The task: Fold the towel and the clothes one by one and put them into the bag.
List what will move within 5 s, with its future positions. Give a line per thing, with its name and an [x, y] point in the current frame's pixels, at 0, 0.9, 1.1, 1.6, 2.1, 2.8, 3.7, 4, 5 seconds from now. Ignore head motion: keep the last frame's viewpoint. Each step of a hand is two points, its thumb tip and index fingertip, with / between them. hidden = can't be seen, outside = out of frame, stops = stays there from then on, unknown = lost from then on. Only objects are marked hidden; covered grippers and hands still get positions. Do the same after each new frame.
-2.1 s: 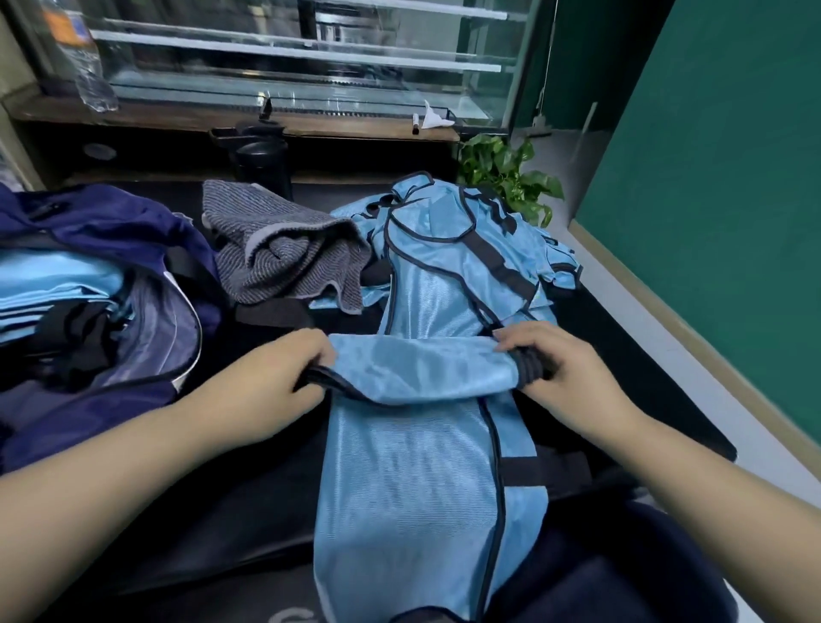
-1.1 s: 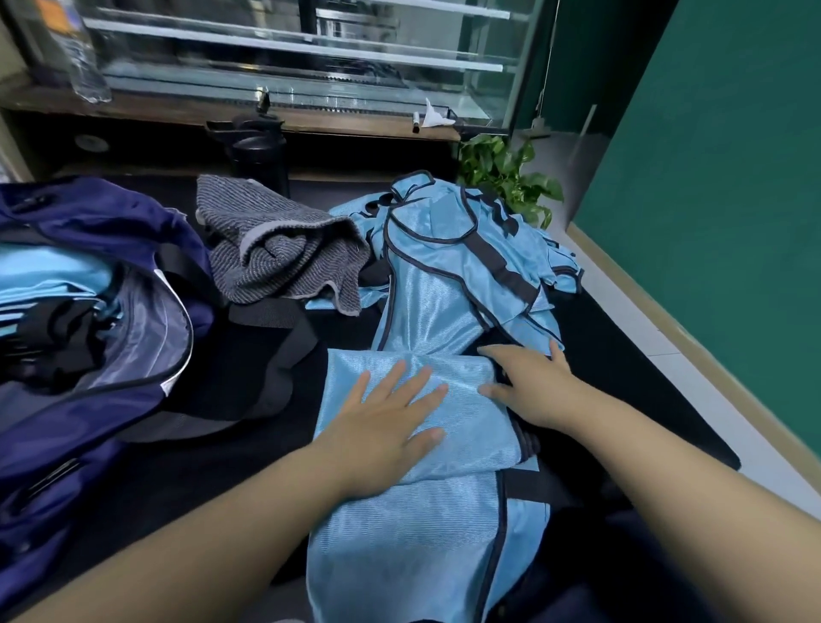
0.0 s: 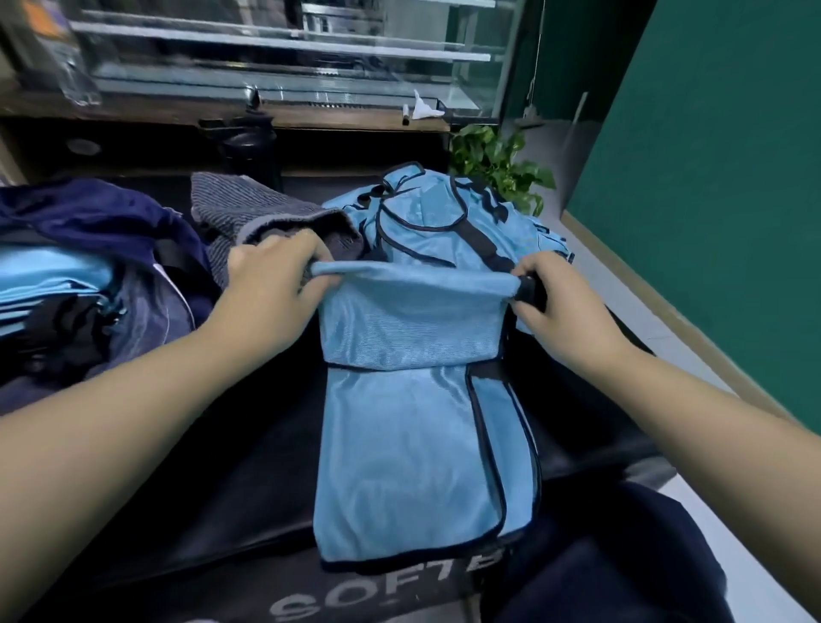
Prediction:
light blue sports vest with black trim: [417, 398] [426, 475] [429, 463] [432, 455] [396, 442] [410, 424] [398, 415] [401, 397] [389, 405]
left hand: [337, 265]/[328, 269] [353, 472]/[339, 492] [387, 366]/[383, 352] [386, 387]/[353, 390] [347, 486]/[347, 476] [372, 413]/[367, 354] [309, 467]/[364, 435] [341, 451]/[363, 419] [326, 375]/[303, 395]
right hand: [515, 299]/[513, 283] [515, 433]/[536, 458] [488, 382]/[523, 392] [507, 374]/[504, 371] [360, 374]/[359, 366] [450, 345]/[465, 366] [482, 472]/[453, 445] [475, 407]/[460, 418] [446, 364]/[472, 398]

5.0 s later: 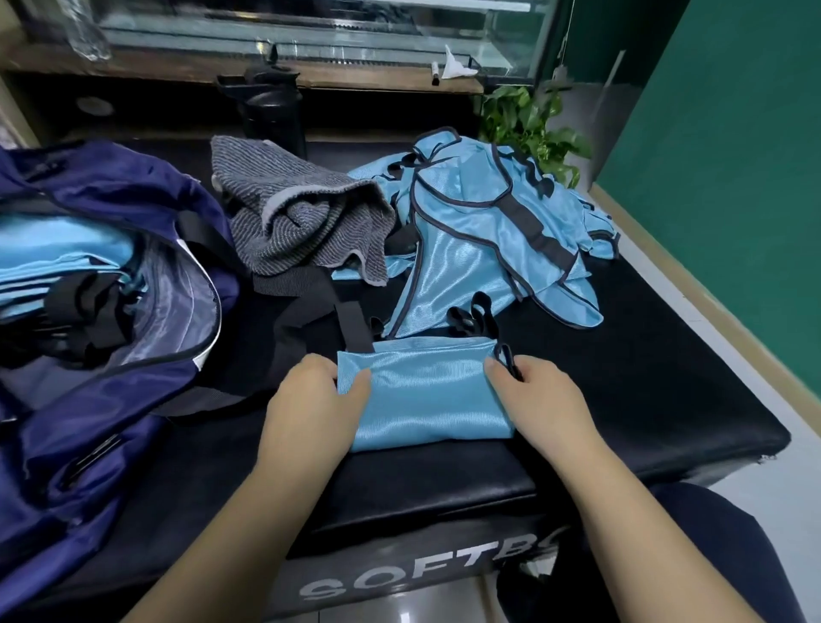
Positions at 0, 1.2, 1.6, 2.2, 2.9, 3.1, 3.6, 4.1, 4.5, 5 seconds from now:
light blue sports vest with black trim: [426, 396] [343, 442] [243, 326] [102, 283] [74, 272] [92, 243] [75, 249] [83, 242] [54, 232] [54, 232]
left hand: [360, 363]/[336, 382] [292, 364]/[249, 373] [161, 376]/[179, 333] outside outside outside [31, 305]/[13, 238] [47, 298]/[46, 220] [225, 309]/[227, 232] [292, 354]/[287, 293]
right hand: [488, 355]/[515, 392] [254, 392]/[280, 359] [184, 232]/[215, 243] [130, 275]/[130, 247] [94, 295]/[65, 271] [116, 255]/[95, 233] [63, 287]/[89, 227] [95, 293]/[80, 235] [321, 318]/[304, 277] [450, 310]/[474, 296]

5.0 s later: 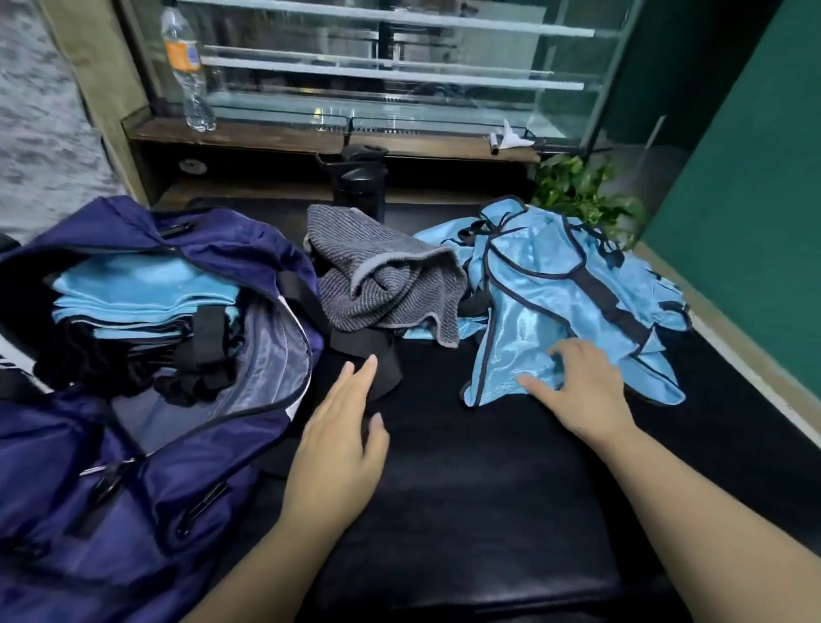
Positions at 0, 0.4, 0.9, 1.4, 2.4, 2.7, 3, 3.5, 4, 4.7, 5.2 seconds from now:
light blue sports vest with black trim: [545, 298] [548, 315] [579, 380] [620, 444] [570, 312] [633, 280] [625, 323] stops
light blue sports vest with black trim: hidden hidden [625, 385] [625, 385] [617, 384] [626, 387] [621, 398] [600, 482] [515, 559] [441, 571] [472, 566]
left hand: [379, 414]/[377, 354] [387, 446]/[388, 369] [453, 522]/[472, 534] [455, 571]/[489, 592] [503, 397]/[489, 401] [506, 252]/[501, 248] [546, 365]/[527, 324] [599, 453]/[596, 457] [458, 527]/[442, 541] [366, 609]/[394, 495] [416, 504]/[356, 478]
right hand: [522, 375]/[545, 362] [533, 400]/[545, 420] [494, 494]/[516, 527] [527, 509]/[525, 527] [667, 410]/[660, 401] [685, 420]/[678, 399] [680, 432]/[672, 410] [612, 516]/[588, 474] [680, 500]/[669, 489] [604, 460]/[616, 470] [632, 428]/[643, 451]

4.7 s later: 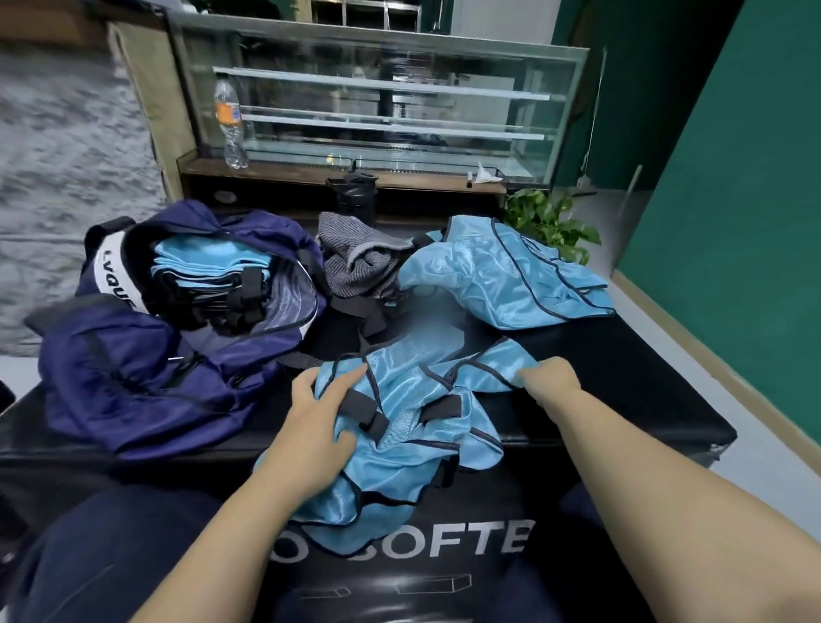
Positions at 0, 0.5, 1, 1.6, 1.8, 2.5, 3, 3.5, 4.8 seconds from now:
light blue sports vest with black trim: [398, 430] [416, 416] [409, 441] [390, 431] [398, 425] [422, 460] [412, 451] [424, 449] [421, 490]
left hand: [346, 433]/[366, 364] [380, 375]/[344, 371] [361, 368]/[363, 355] [318, 383]/[304, 355] [328, 366]/[338, 336] [385, 305]/[366, 319] [357, 328]/[368, 236] [380, 366]/[370, 220] [368, 324]/[357, 352]
right hand: [519, 377]/[527, 383] [519, 333]/[527, 349] [505, 329]/[502, 330] [467, 306]/[452, 307] [475, 291]/[472, 281] [429, 316]/[434, 283] [460, 297]/[465, 263] [465, 315]/[460, 276] [444, 337]/[444, 357]

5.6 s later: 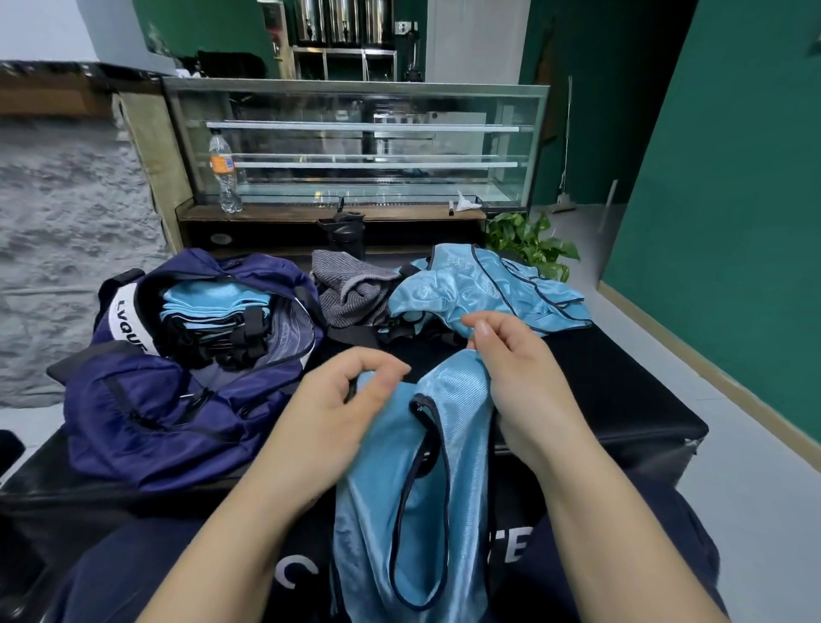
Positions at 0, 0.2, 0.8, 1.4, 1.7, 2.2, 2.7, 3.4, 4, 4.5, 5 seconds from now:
light blue sports vest with black trim: [417, 495] [423, 502] [409, 496] [405, 493] [386, 503] [396, 497] [431, 504] [419, 500] [393, 496] [411, 476] [418, 475]
left hand: [403, 356]/[405, 371] [438, 393]/[426, 408] [390, 379]/[383, 411] [347, 344]/[350, 321] [377, 350]/[374, 334] [362, 377]/[347, 386] [412, 430]/[417, 431] [422, 400]/[415, 410] [413, 384]/[414, 375] [400, 378]/[378, 381] [387, 358]/[384, 359]
right hand: [474, 319]/[453, 317] [456, 326]/[432, 324] [457, 383]/[457, 384] [410, 359]/[405, 359] [381, 396]/[385, 392] [417, 375]/[412, 377] [421, 373]/[418, 372] [442, 373]/[418, 372] [417, 376]/[388, 366] [448, 360]/[444, 349] [464, 343]/[460, 338]

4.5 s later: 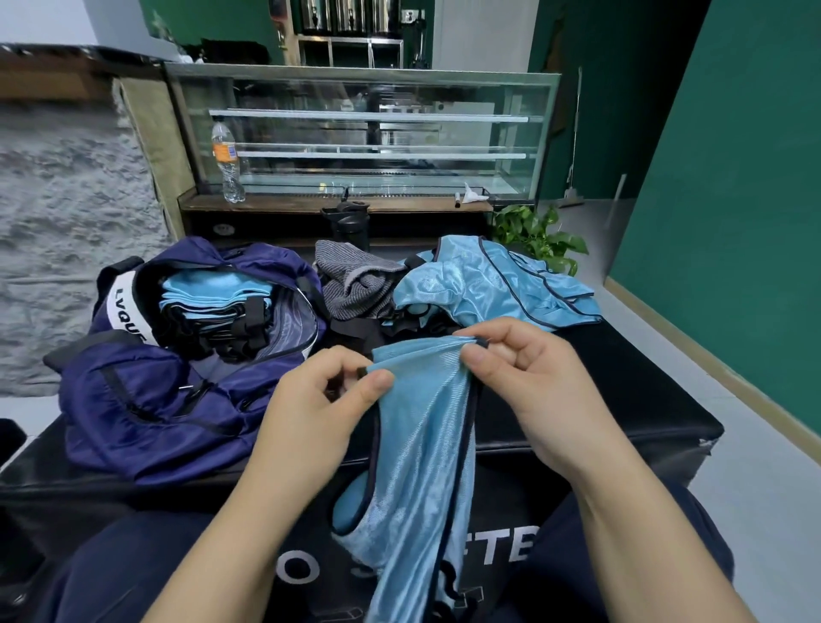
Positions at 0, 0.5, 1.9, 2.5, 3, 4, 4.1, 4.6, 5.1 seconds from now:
light blue sports vest with black trim: [417, 475] [425, 475] [419, 237] [445, 264] [472, 305] [437, 298] [434, 298] [431, 336] [422, 338]
left hand: [406, 372]/[383, 375] [392, 350]/[389, 352] outside [367, 175]/[299, 155] [375, 55]/[336, 82] [366, 245]/[360, 237] [364, 261]/[377, 254] [382, 307]/[397, 297] [377, 320]/[386, 308]
right hand: [458, 354]/[454, 341] [474, 336]/[471, 330] outside outside outside [481, 129]/[482, 136] [475, 148]/[478, 153] [463, 217]/[462, 221] [457, 240]/[456, 224]

